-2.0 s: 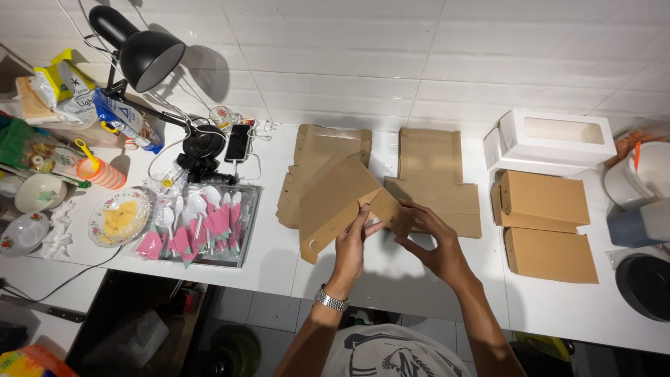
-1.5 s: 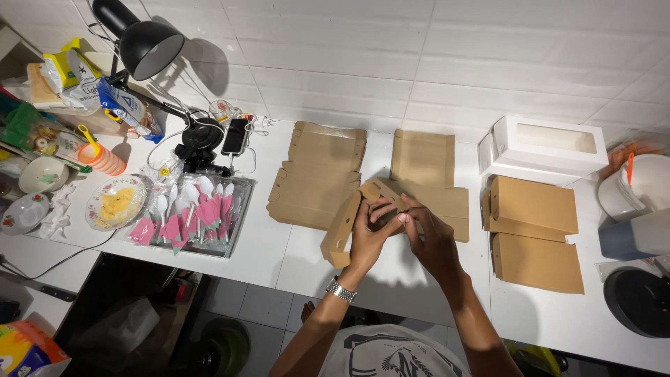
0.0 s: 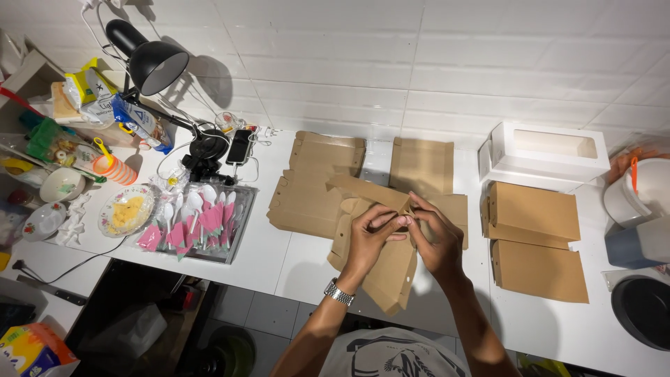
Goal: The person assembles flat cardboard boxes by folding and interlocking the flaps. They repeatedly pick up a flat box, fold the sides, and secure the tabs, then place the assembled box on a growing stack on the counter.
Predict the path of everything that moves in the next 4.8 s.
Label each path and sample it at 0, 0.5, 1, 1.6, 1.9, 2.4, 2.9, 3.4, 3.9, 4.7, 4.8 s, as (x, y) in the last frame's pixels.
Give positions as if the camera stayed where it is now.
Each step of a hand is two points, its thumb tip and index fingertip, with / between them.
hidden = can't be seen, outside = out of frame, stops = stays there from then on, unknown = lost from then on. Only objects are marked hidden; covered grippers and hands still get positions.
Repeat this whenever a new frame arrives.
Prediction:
brown cardboard food box: (375, 239) (382, 219) (369, 240) (379, 242) (374, 253) (349, 258) (322, 216) (325, 180) (312, 173) (316, 180) (316, 180)
left hand: (403, 219)/(400, 214) (371, 204)/(374, 208) (401, 229)/(379, 192) (397, 227)/(392, 232) (367, 206)/(362, 214) (291, 217)/(294, 222) (280, 196)/(287, 204) (287, 177)/(288, 173) (280, 184)/(286, 177) (299, 202)/(297, 182) (295, 200)/(293, 180)
right hand: (408, 218)/(412, 223) (390, 242)/(397, 213) (406, 228)/(408, 225) (406, 217)/(410, 222) (421, 216)/(404, 201) (391, 245)/(381, 230) (359, 196)/(362, 203) (352, 179)/(368, 176) (340, 180)/(343, 167) (318, 207)/(335, 190) (318, 207)/(333, 189)

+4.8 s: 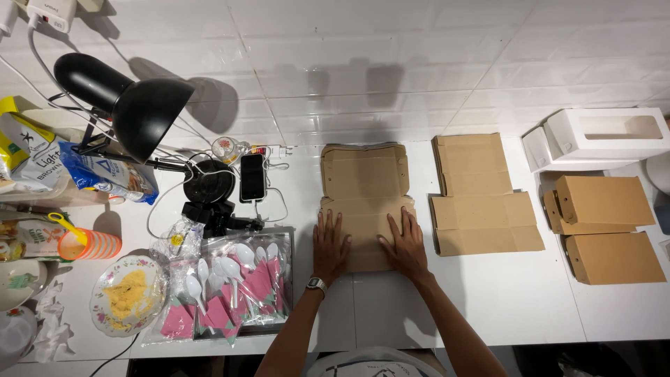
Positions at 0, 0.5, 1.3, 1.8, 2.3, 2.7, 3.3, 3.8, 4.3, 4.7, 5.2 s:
brown cardboard food box: (605, 200) (605, 200) (605, 200) (605, 200) (605, 200) (605, 200) (624, 226) (568, 266) (539, 259) (511, 286) (432, 289)
wrapped white spoon with pink napkin: hidden hidden hidden hidden hidden hidden hidden hidden (537, 288) (482, 306) (410, 322)
left hand: (350, 237)/(342, 214) (360, 203)/(355, 184) (365, 179)/(358, 156) (358, 224)/(357, 202) (360, 239)/(352, 220) (530, 258)/(529, 252) (636, 255)/(606, 213) (586, 291)/(519, 245) (492, 289)/(471, 281) (484, 297)/(471, 304) (409, 319)/(405, 313)
right hand: (378, 239)/(389, 215) (373, 202)/(381, 183) (369, 175)/(385, 153) (365, 242)/(380, 205) (467, 236)/(458, 223) (665, 229)/outside (637, 260)/(656, 236) (626, 281)/(620, 276) (627, 282)/(616, 285) (589, 295)/(578, 310) (510, 281)/(507, 296)

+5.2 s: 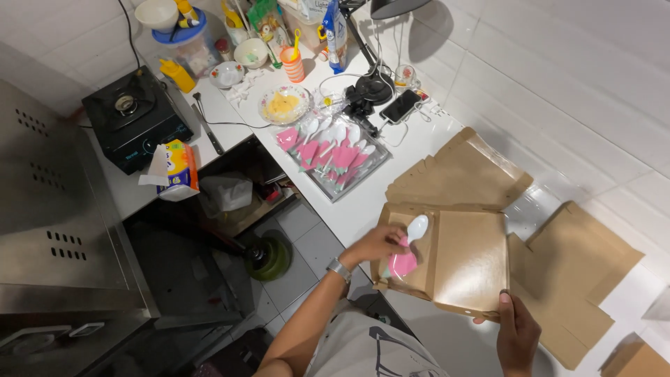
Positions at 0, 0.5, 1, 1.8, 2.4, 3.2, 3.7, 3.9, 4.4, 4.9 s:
brown cardboard food box: (442, 258) (391, 219) (387, 208) (443, 215) (463, 218) (483, 232) (468, 185) (474, 193) (441, 199) (450, 202)
wrapped white spoon with pink napkin: (405, 253) (327, 151) hidden hidden hidden hidden hidden hidden hidden hidden
left hand: (407, 251)/(408, 245) (327, 143)/(323, 135) (369, 141)/(361, 144) (462, 210)/(453, 220) (481, 240)/(489, 234) (467, 175)/(448, 185) (496, 235)/(498, 220) (486, 234)/(495, 218) (479, 224)/(485, 221) (485, 219)/(473, 220)
right hand: (507, 297)/(493, 310) (441, 250)/(435, 257) (432, 235)/(428, 236) (454, 225)/(470, 218) (494, 257)/(492, 253) (493, 279)/(490, 271) (495, 234)/(497, 218) (489, 229)/(501, 213) (487, 217)/(485, 212) (490, 221)/(508, 214)

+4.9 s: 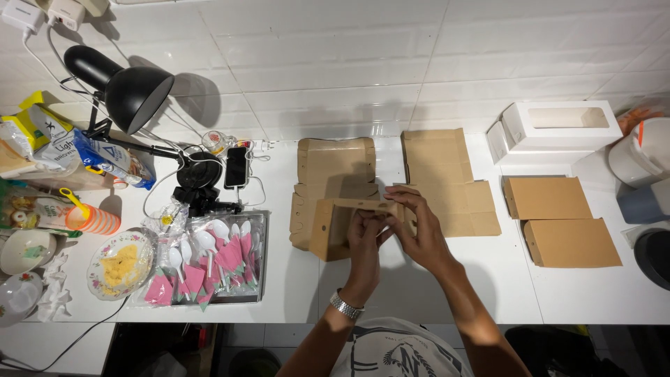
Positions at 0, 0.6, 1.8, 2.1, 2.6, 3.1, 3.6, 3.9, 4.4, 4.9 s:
brown cardboard food box: (351, 225) (409, 227) (338, 231) (328, 231) (307, 238) (295, 224) (337, 226) (366, 224) (410, 233) (429, 250)
left hand: (384, 215)/(378, 223) (440, 244)/(411, 202) (363, 218)/(372, 215) (362, 218)/(369, 220) (344, 227)/(344, 224) (322, 226)/(314, 208) (378, 243)/(355, 199) (401, 231)/(391, 227) (375, 197)/(373, 205) (477, 232)/(461, 210)
right hand: (389, 214)/(394, 199) (417, 200)/(415, 199) (377, 227)/(380, 215) (369, 223)/(365, 223) (349, 230)/(350, 230) (332, 237)/(334, 226) (374, 235)/(378, 239) (398, 224)/(401, 229) (426, 278)/(428, 212) (464, 232)/(481, 216)

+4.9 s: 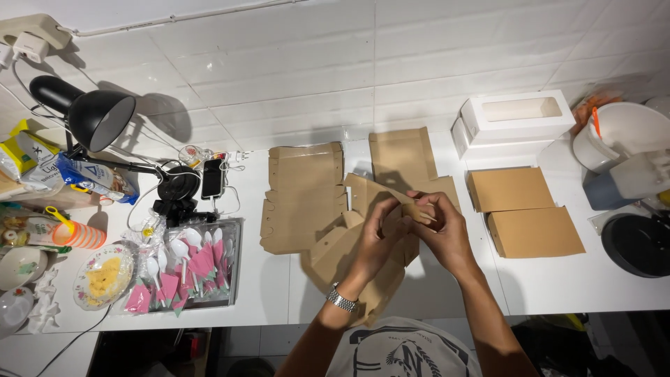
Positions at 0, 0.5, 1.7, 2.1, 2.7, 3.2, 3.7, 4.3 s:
brown cardboard food box: (368, 241) (407, 233) (405, 226) (400, 234) (409, 237) (409, 236) (375, 256) (286, 192)
left hand: (408, 220)/(399, 201) (397, 214)/(411, 218) (388, 207)/(385, 213) (438, 226)/(419, 211) (435, 228)/(430, 222) (403, 232)/(395, 234) (331, 234)/(332, 222) (249, 211)/(250, 204)
right hand: (401, 222)/(416, 206) (410, 224)/(430, 213) (421, 239)/(420, 210) (431, 217)/(435, 216) (432, 217)/(437, 222) (462, 215)/(430, 202) (417, 208)/(408, 197) (338, 202)/(332, 203)

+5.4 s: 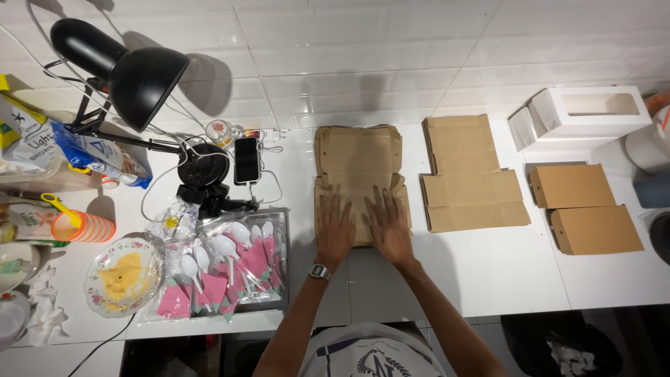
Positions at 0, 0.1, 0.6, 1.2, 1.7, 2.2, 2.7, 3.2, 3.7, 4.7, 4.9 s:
brown cardboard food box: (596, 229) (596, 229) (596, 229) (596, 229) (596, 229) (596, 229) (596, 229) (596, 229) (596, 229) (598, 260) (597, 259)
left hand: (351, 220)/(350, 201) (346, 214)/(338, 194) (352, 190)/(344, 170) (327, 154)/(308, 149) (345, 151)/(347, 136) (356, 158)/(346, 135) (351, 212)/(341, 190) (348, 219)/(326, 198) (480, 273)/(481, 269) (667, 280)/(603, 225) outside/(599, 213)
right hand: (366, 217)/(368, 201) (369, 216)/(379, 195) (366, 195)/(377, 173) (395, 151)/(412, 142) (365, 145)/(374, 128) (352, 157)/(369, 128) (365, 212)/(383, 183) (420, 228)/(420, 213) (637, 231)/(668, 219) (633, 287)/(594, 257) (615, 300)/(592, 238)

